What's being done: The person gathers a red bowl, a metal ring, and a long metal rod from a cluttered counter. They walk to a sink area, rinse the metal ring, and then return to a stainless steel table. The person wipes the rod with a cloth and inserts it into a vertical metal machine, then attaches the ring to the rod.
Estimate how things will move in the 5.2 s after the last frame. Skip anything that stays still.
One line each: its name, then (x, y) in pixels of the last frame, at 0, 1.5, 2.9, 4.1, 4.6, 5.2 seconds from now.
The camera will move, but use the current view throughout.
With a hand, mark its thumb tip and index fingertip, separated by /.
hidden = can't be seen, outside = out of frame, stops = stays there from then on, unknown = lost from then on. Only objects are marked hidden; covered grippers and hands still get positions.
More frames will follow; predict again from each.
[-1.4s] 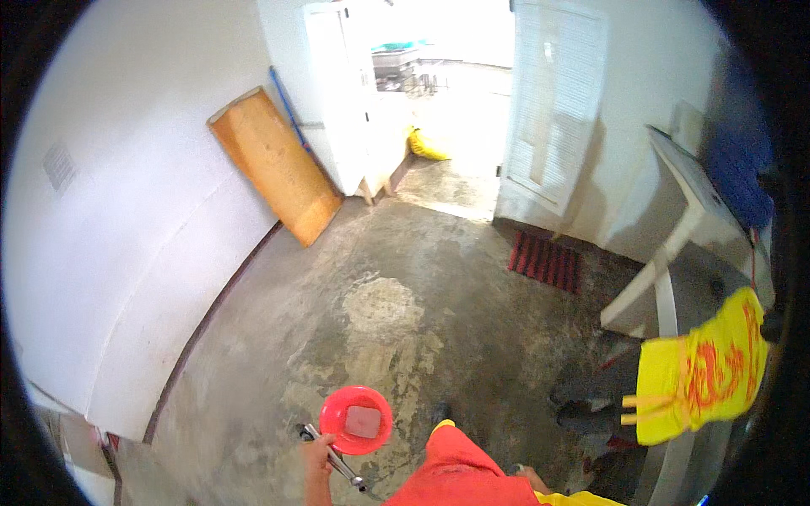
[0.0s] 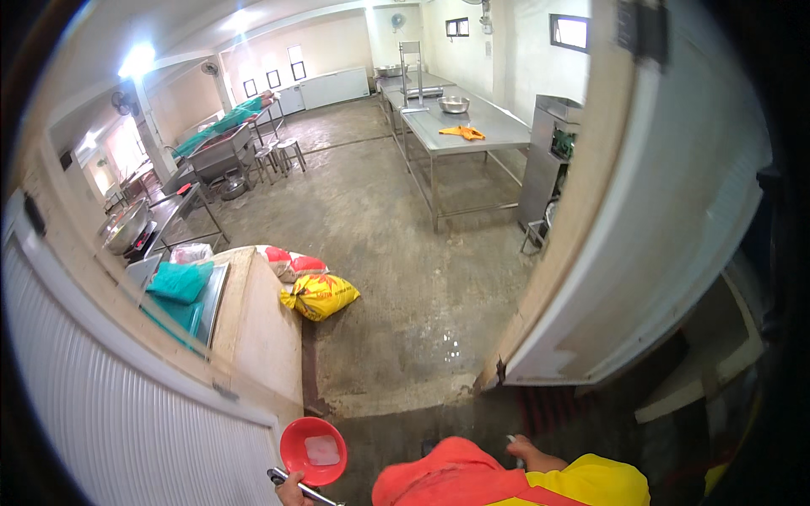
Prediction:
red plastic bowl: (314, 452) (311, 192) (336, 124) (399, 102) (401, 103) (400, 92)
metal crank handle: (308, 492) (291, 198) (326, 129) (392, 103) (399, 100) (399, 92)
spoked metal ring: (516, 450) (398, 174) (375, 106) (408, 106) stops
left hand: (295, 470)/(289, 467) (301, 198)/(300, 200) (328, 127)/(327, 129) (398, 101)/(397, 103) (405, 98)/(402, 101) (396, 93)/(396, 95)
right hand: (506, 450)/(511, 446) (399, 178)/(405, 178) (377, 108)/(380, 109) (405, 112)/(410, 109) (406, 99)/(410, 100) (430, 87)/(435, 88)

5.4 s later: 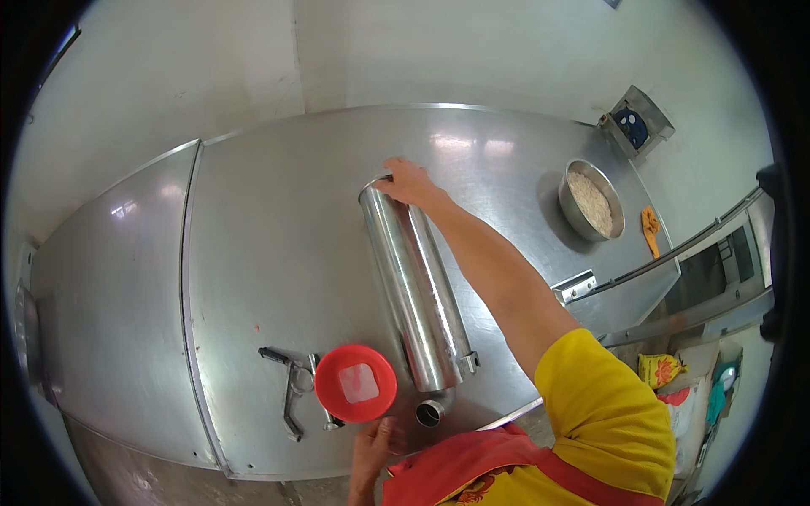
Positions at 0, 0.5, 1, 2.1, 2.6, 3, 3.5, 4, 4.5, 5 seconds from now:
steel cylinder with spout: (415, 288) (446, 300) (525, 333) (541, 332) (621, 351) hidden hidden hidden hidden hidden
left hand: (387, 419)/(396, 421) (393, 408)/(407, 413) (416, 408)/(408, 402) (431, 397)/(417, 394) (621, 386)/(618, 381) (629, 368)/(623, 362) (691, 328)/(687, 326) (656, 297)/(653, 299) (673, 272)/(673, 274) (729, 225)/(730, 219)
right hand: (377, 184)/(388, 169) (410, 163)/(428, 167) (568, 205)/(570, 214) (475, 336)/(469, 312) (624, 456)/(622, 454) (623, 422)/(619, 421) (600, 443)/(595, 443) (667, 356)/(665, 358) (678, 329)/(676, 331) (677, 337)/(675, 339)

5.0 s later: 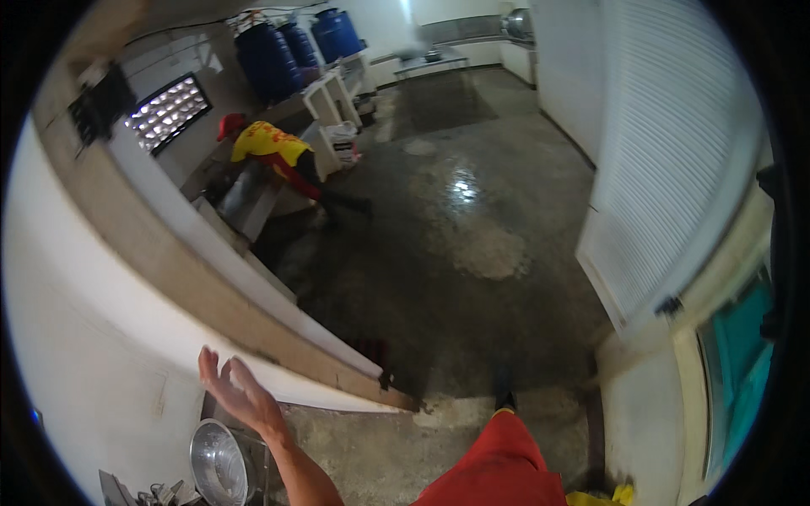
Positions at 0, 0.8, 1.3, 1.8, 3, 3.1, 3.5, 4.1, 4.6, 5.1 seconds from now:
long toothed metal rod: hidden hidden (142, 271) (139, 313) (163, 255) (167, 254) (182, 258) (218, 225) (265, 201) (414, 149)
left hand: (232, 363)/(205, 351) (201, 399)/(198, 416) (206, 355)/(207, 371) (231, 344)/(239, 357) (302, 335)/(311, 340) (295, 328)/(303, 332) (226, 265)/(227, 270) (185, 226)/(187, 226) (248, 158)/(252, 169) (392, 216)/(399, 207)
right hand: (565, 482)/(564, 485) (336, 258)/(335, 262) (185, 267)/(185, 268) (136, 322)/(140, 328) (183, 280)/(191, 273) (195, 277)/(202, 272) (235, 266)/(237, 266) (291, 242)/(289, 242) (311, 257)/(307, 264) (389, 230)/(407, 258)

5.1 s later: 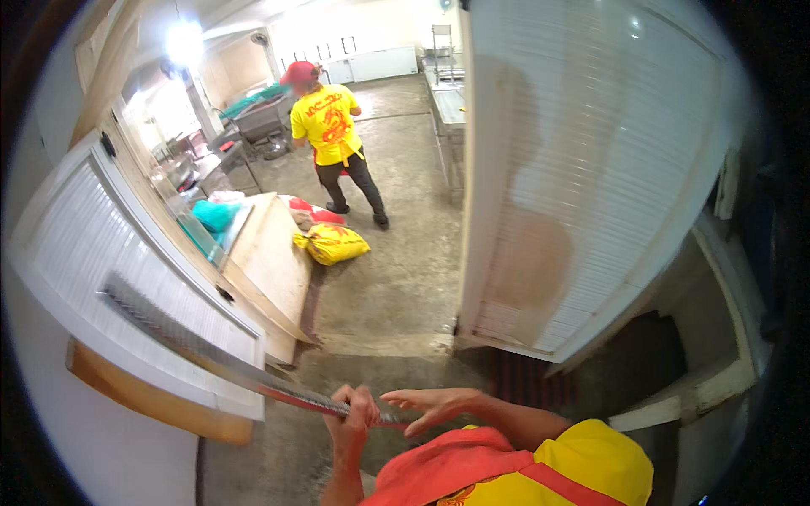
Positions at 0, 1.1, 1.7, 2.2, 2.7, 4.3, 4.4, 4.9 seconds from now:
long toothed metal rod: (259, 379) (390, 192) (397, 145) (371, 71) (377, 71) (455, 89) (453, 88) (450, 77)
orange cloth: hidden (481, 112) (481, 112) (481, 112) (481, 112) (456, 110) (458, 111) (467, 92)
left hand: (363, 392)/(357, 412) (321, 232)/(323, 232) (386, 124)/(383, 127) (368, 85)/(367, 87) unknown
right hand: (407, 432)/(385, 398) (446, 159)/(440, 170) (453, 205)/(449, 208) (378, 118)/(380, 116) (381, 81)/(384, 83) (450, 104)/(452, 108) (450, 103)/(452, 107) (447, 94)/(445, 94)

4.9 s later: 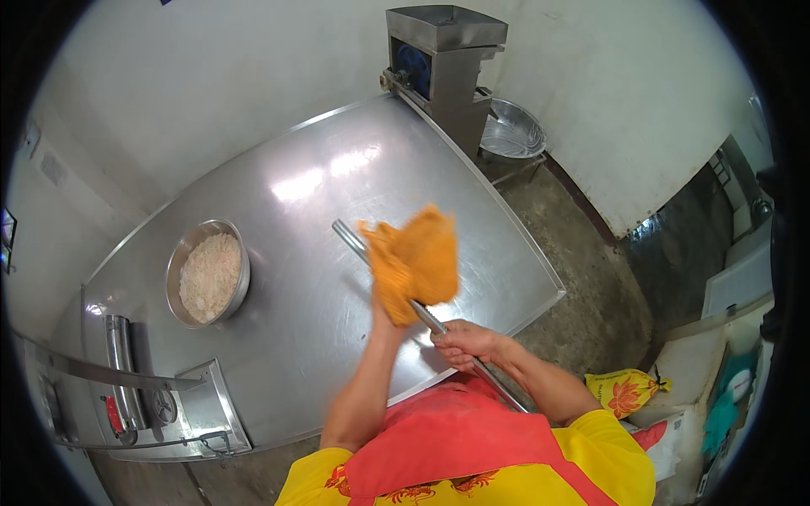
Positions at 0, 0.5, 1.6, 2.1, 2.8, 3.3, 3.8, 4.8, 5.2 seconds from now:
long toothed metal rod: (430, 319) (376, 219) (538, 273) (506, 288) (409, 190) hidden hidden hidden hidden
orange cloth: (411, 263) (412, 133) (430, 358) (498, 221) (321, 270) (330, 324) stops
left hand: (389, 262)/(399, 251) (380, 106)/(384, 108) (430, 346)/(413, 329) (487, 261)/(420, 213) (313, 270)/(298, 262) (260, 431)/(261, 419) (208, 458)/(215, 452) (140, 427)/(146, 420) (134, 415)/(141, 408)
right hand: (435, 339)/(449, 346) (444, 324)/(443, 323) (634, 183)/(617, 220) (502, 218)/(491, 224) (448, 283)/(460, 279) unknown

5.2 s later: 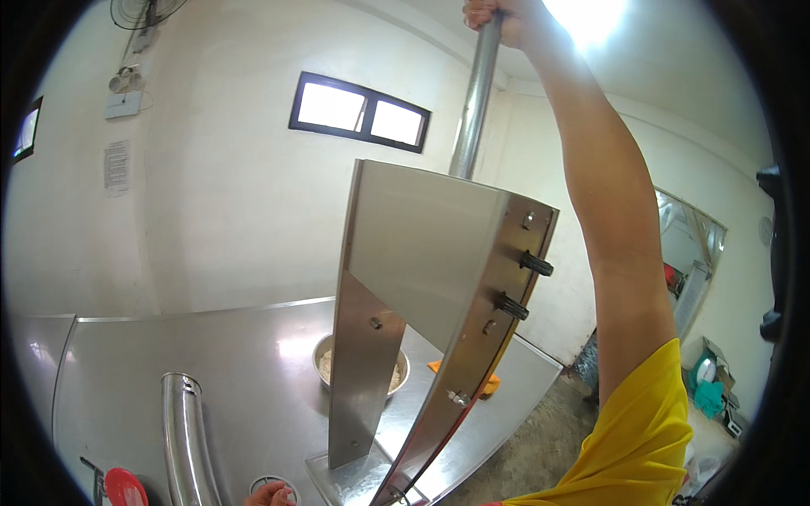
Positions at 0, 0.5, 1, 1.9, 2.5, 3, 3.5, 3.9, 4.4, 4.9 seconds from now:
spoked metal ring: (273, 488) (273, 488) (273, 488) (273, 488) (273, 488) (273, 488) (289, 499) (363, 426) (402, 360) (407, 355)
long toothed metal rod: (477, 89) (489, 87) (476, 82) (488, 112) (490, 106) (491, 102) (493, 100) (492, 111) stops
left hand: (281, 492)/(287, 485) (292, 489)/(296, 482) (306, 485)/(310, 477) (336, 476)/(334, 463) (312, 473)/(305, 463) (273, 489)/(259, 479) outside/(278, 500) (347, 453)/(344, 422) (395, 373)/(391, 356) (401, 361)/(396, 348)
right hand: outside outside/(501, 2) outside/(485, 7) (449, 44)/(477, 75) unknown

